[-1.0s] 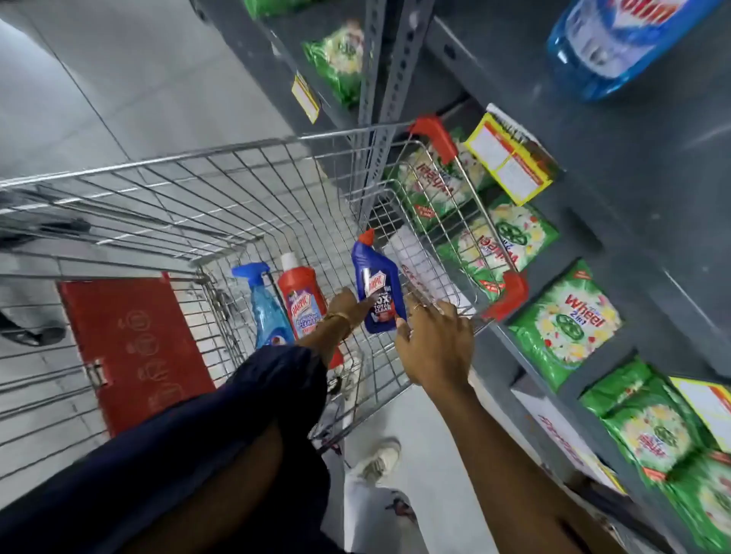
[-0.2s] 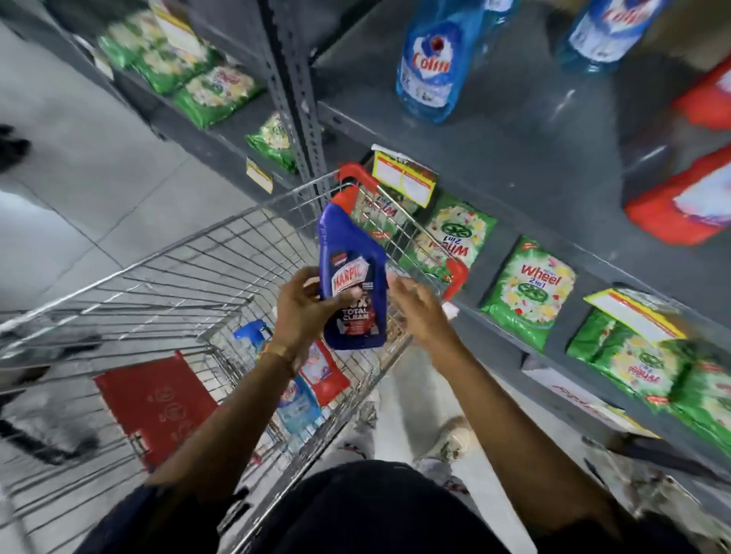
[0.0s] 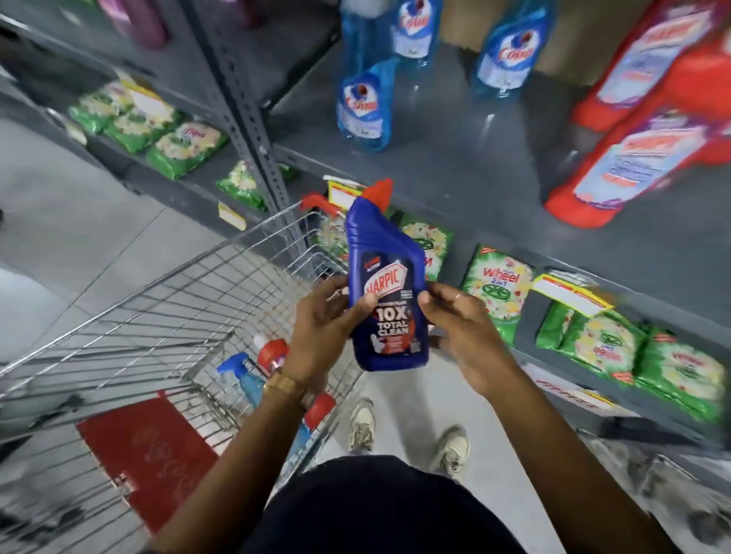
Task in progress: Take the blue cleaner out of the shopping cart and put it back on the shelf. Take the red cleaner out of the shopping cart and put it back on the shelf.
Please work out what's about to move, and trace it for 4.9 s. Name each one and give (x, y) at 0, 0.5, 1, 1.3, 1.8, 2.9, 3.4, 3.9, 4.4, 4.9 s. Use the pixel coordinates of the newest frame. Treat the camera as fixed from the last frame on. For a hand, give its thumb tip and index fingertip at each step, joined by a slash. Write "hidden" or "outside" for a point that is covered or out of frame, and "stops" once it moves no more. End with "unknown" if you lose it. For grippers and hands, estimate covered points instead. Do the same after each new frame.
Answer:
blue Harpic toilet cleaner bottle: (387, 291) (594, 307) outside outside outside stops
red Harpic bathroom cleaner bottle: (286, 368) (286, 368) (286, 368) (286, 368) (286, 368) (301, 368) (291, 319) (477, 327) outside outside
left hand: (374, 298)/(369, 280) (645, 334)/(631, 303) outside outside outside (308, 370)/(294, 381) (304, 328)/(280, 320) (447, 327)/(456, 309) (721, 297)/outside outside
right hand: (418, 296)/(410, 291) (683, 359)/(676, 333) outside outside outside (331, 337)/(334, 337) (326, 326)/(328, 320) (504, 358)/(479, 338) outside/(715, 303) outside

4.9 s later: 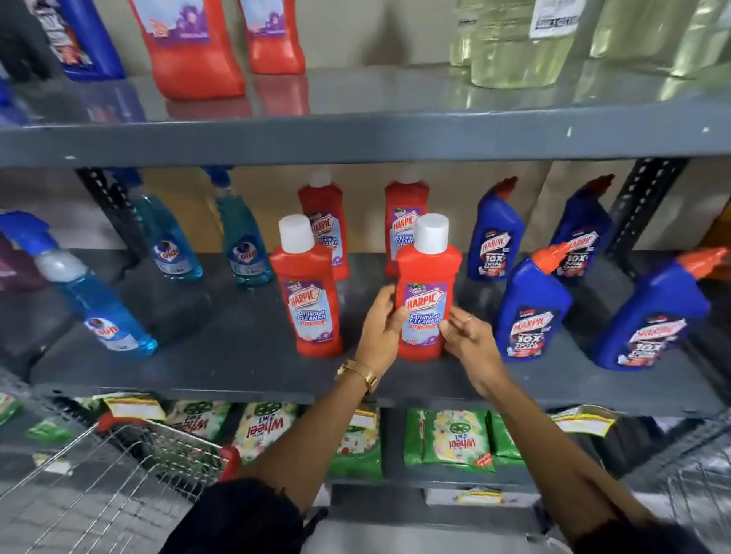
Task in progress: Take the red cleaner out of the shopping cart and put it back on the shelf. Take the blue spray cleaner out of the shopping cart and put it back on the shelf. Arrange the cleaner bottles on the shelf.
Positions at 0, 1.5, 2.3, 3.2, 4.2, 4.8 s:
red Harpic bathroom cleaner bottle: (425, 295) hidden hidden (405, 296) (405, 296) (427, 293)
blue Colin spray bottle: hidden outside outside (205, 299) stops
left hand: (409, 307)/(409, 294) outside outside (182, 332)/(183, 302) (191, 326)/(173, 302) (346, 349)/(279, 313)
right hand: (438, 325)/(432, 304) outside outside (217, 326)/(225, 309) (241, 335)/(252, 316) (386, 341)/(430, 327)

